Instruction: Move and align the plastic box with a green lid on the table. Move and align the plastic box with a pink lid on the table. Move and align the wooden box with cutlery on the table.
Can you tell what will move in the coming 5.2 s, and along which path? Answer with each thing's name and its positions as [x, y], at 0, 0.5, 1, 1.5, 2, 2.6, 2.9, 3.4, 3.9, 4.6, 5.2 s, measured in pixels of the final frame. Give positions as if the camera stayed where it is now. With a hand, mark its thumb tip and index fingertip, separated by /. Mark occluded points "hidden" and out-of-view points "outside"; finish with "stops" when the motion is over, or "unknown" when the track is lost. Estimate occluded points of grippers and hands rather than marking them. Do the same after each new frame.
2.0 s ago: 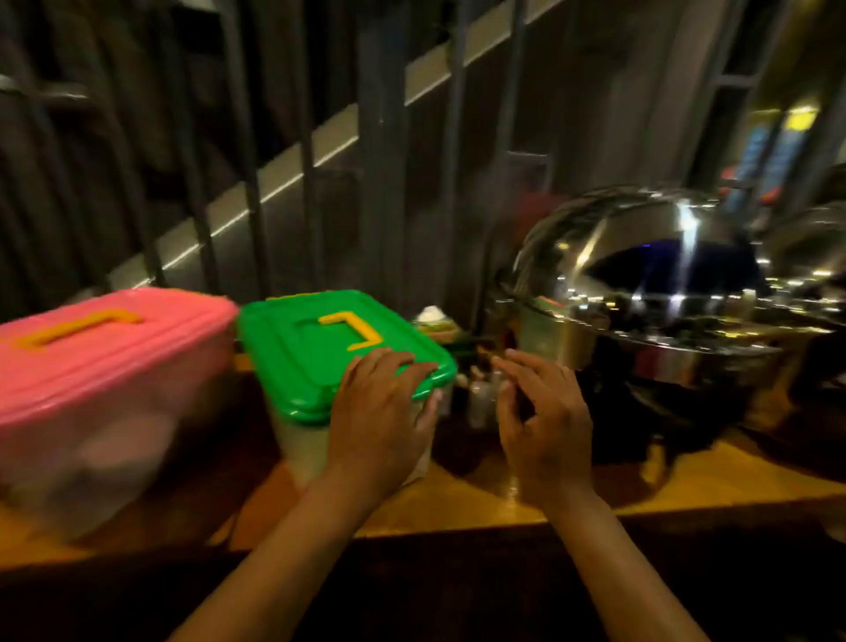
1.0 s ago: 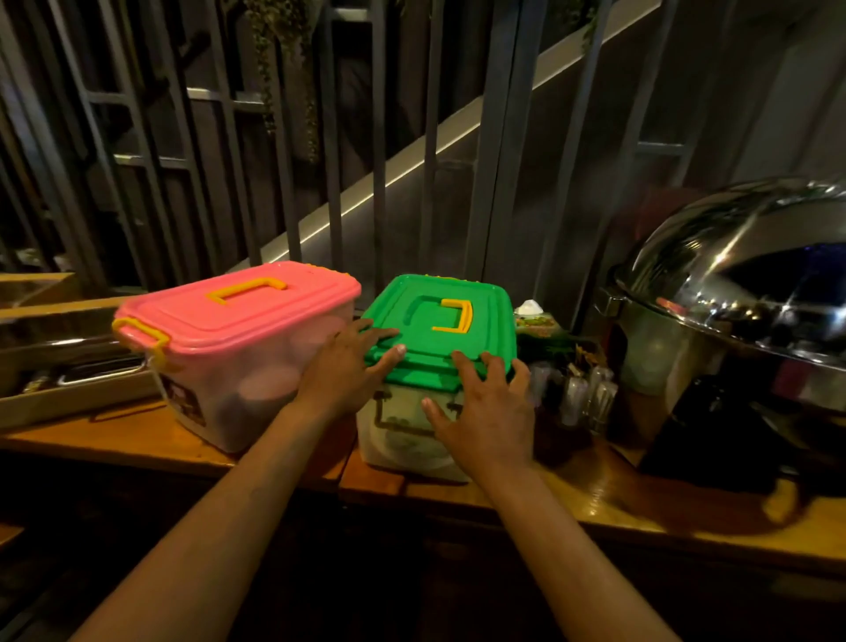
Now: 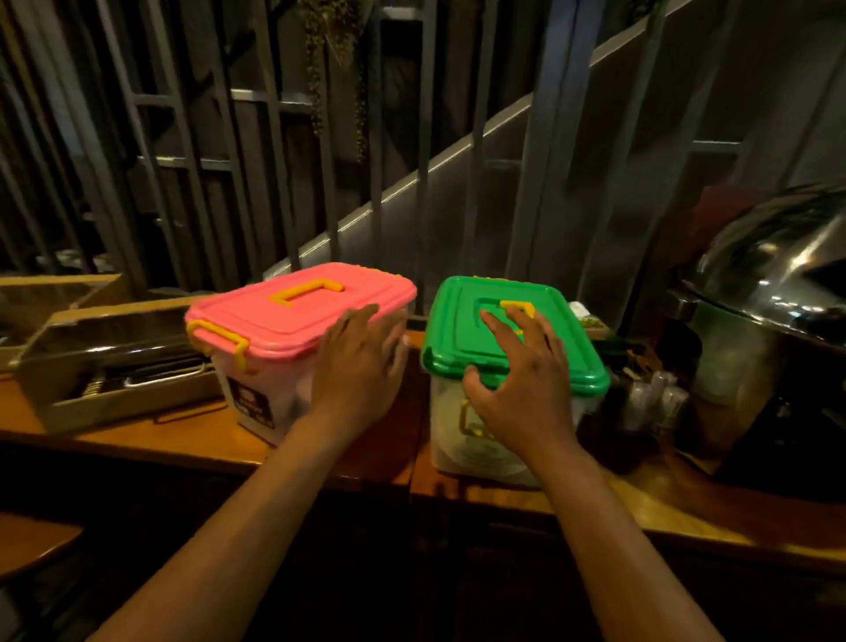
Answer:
plastic box with pink lid: [297, 344] [330, 344] [357, 353] [382, 354] [384, 353] [430, 353] stops
wooden box with black chopsticks: [119, 360] [119, 360] [119, 360] [119, 360] [119, 360] [119, 360] [119, 360] [145, 350] [172, 358] [245, 368] [262, 371]
left hand: [402, 340]/[398, 315] [217, 306]/[215, 291] [259, 315]/[256, 304] [294, 322]/[286, 307] [250, 335]/[252, 312] [31, 353]/[46, 330] [24, 346]/[39, 323] [43, 328]/[56, 313] [50, 327]/[61, 317] [126, 345]/[139, 353] [136, 355]/[144, 374]
right hand: [470, 370]/[484, 315] [233, 345]/[255, 302] [279, 360]/[304, 337] [340, 362]/[367, 338] [300, 358]/[325, 324] [54, 354]/[81, 324] [9, 359]/[62, 334] [9, 349]/[71, 339] [43, 380]/[102, 344] [189, 393]/[208, 352] [229, 391]/[248, 348]

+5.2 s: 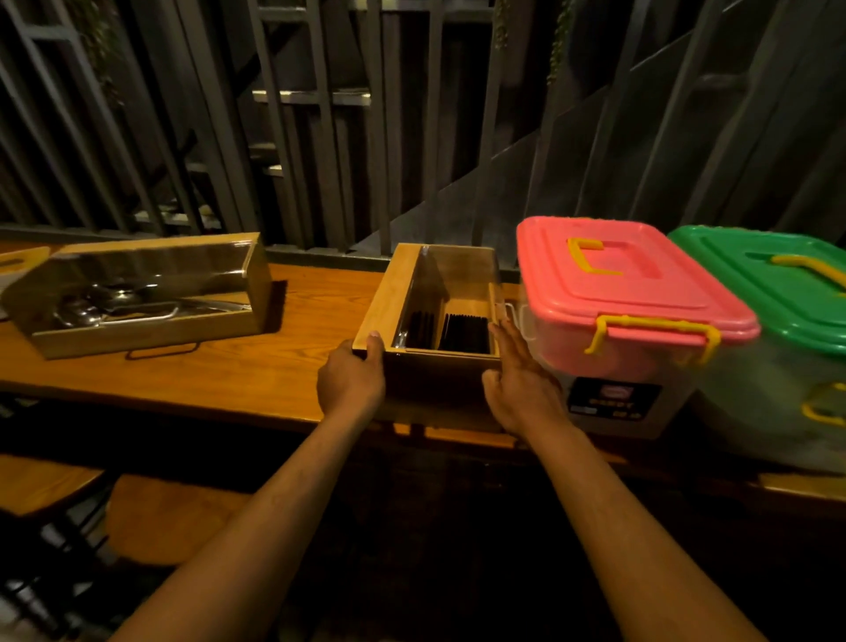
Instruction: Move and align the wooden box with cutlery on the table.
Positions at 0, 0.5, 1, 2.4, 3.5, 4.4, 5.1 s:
wooden box with black chopsticks: [439, 338] [440, 333] [491, 339] stops
wooden box with metal spoons: [143, 295] [143, 295] [143, 295] [182, 301] [243, 318] [338, 324] [369, 323]
left hand: [370, 330]/[365, 350] [368, 336]/[366, 337] [96, 345]/[91, 308] outside/[13, 277] [108, 301]/[109, 270] [228, 305]/[222, 275] [82, 300]/[76, 264]
right hand: [488, 370]/[493, 319] [474, 393]/[489, 324] [171, 366]/[190, 315] [38, 292]/[75, 272] [127, 340]/[157, 298] [256, 349]/[286, 307] [115, 314]/[136, 279]

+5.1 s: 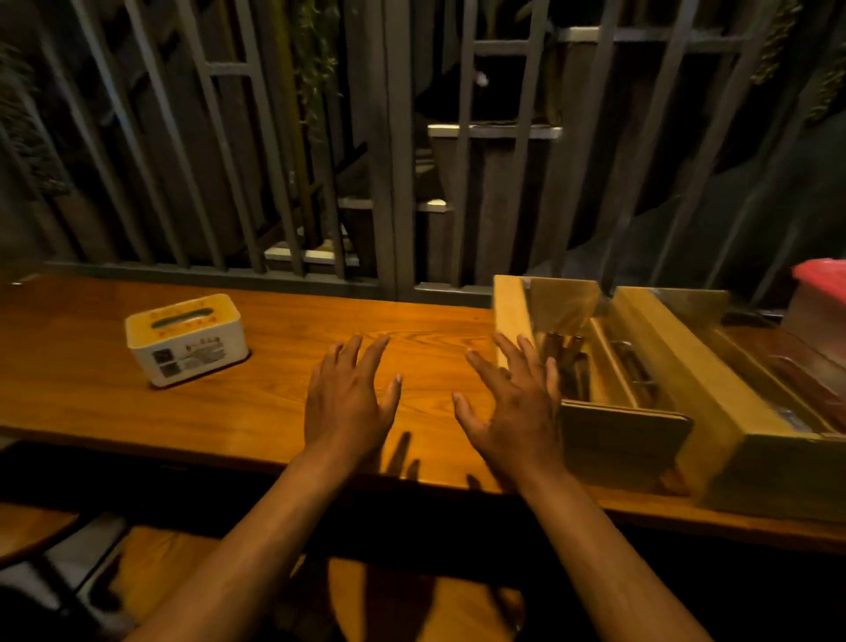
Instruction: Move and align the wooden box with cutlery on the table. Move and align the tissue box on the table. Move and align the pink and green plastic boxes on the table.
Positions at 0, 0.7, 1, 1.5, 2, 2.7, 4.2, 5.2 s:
wooden box with metal spoons: [582, 377] [582, 377] [582, 377] [582, 377] [582, 377] [582, 377] [582, 377] [536, 344]
white tissue box with orange top: [188, 339] [190, 336] [216, 340] [337, 364] [406, 385] [430, 319] [444, 288] [444, 288]
left hand: [387, 371]/[370, 328] [174, 353]/[155, 308] [206, 359]/[190, 314] [337, 390]/[309, 337] [367, 397]/[377, 360] [418, 333]/[421, 313] [470, 312]/[476, 290] [548, 370]/[525, 326]
right hand: [444, 391]/[456, 347] [234, 372]/[247, 336] [245, 373]/[257, 333] [379, 393]/[374, 349] [386, 418]/[412, 386] [456, 338]/[457, 329] [501, 321]/[509, 297] [556, 382]/[567, 324]

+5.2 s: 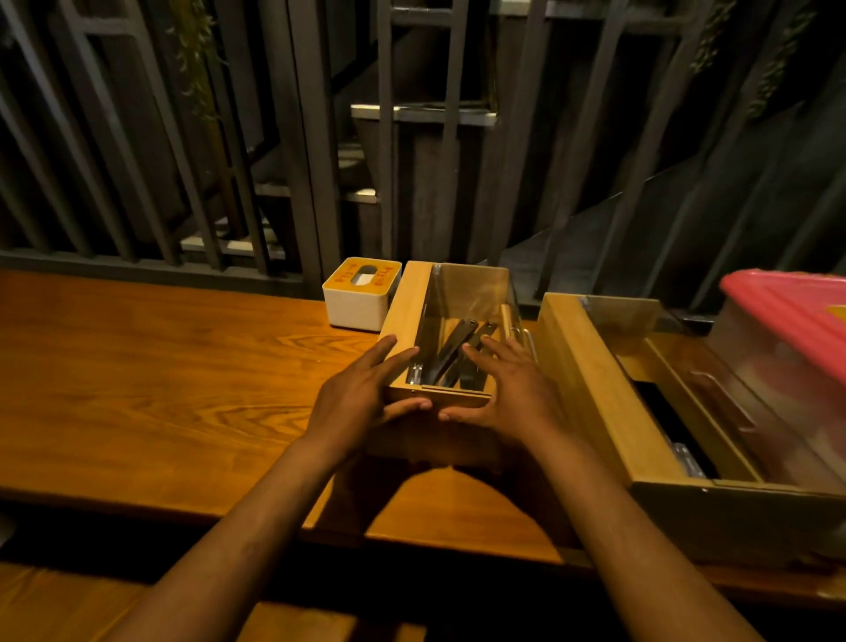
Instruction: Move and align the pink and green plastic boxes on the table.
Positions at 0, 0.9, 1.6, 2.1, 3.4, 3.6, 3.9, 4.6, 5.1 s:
plastic box with pink lid: [787, 371] [787, 371] [787, 371] [787, 371] [787, 371] [787, 371] [787, 371] [787, 371] outside
wooden box with black chopsticks: [668, 424] [668, 424] [668, 424] [630, 413] [583, 347] [581, 347] [586, 344] [597, 352] [597, 352]
wooden box with metal spoons: [449, 355] [438, 329] stops
left hand: [426, 399]/[416, 343] [413, 356]/[404, 314] [547, 416]/[541, 360] [732, 480]/[678, 414] [606, 376]/[581, 329] [605, 373]/[581, 327] [606, 374]/[585, 333] outside outside
right hand: [440, 410]/[464, 341] [428, 371]/[451, 312] [603, 398]/[616, 355] [742, 449]/[728, 401] [622, 403]/[625, 328] [624, 402]/[625, 327] [631, 403]/[647, 337] outside outside

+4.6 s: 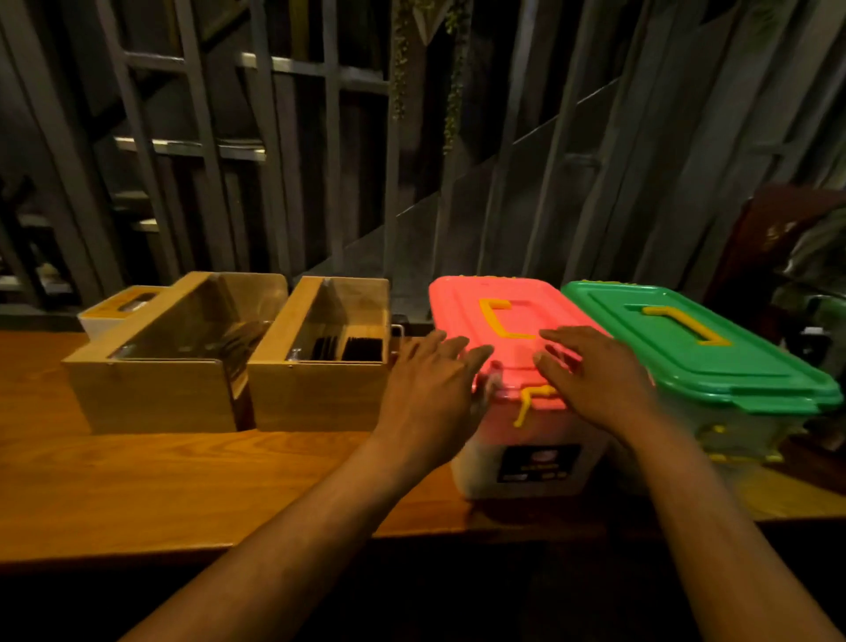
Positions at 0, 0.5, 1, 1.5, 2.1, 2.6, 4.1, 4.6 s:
plastic box with green lid: [690, 373] [690, 373] [690, 373] [690, 373] [690, 373] [690, 373] [605, 332] [587, 320]
plastic box with pink lid: [518, 373] [489, 368] [465, 342] [461, 325] stops
left hand: [501, 379]/[490, 351] [515, 393]/[490, 366] [478, 352]/[458, 330] [463, 324]/[446, 306] [466, 324]/[448, 297] [601, 360]/[581, 321] [630, 328]/[601, 310] [606, 311]/[582, 297]
right hand: [538, 359]/[545, 337] [551, 414]/[539, 344] [503, 369]/[499, 315] [490, 340]/[490, 293] [494, 344]/[506, 290] [633, 341]/[637, 308] [683, 348]/[654, 311] [649, 330]/[629, 296]

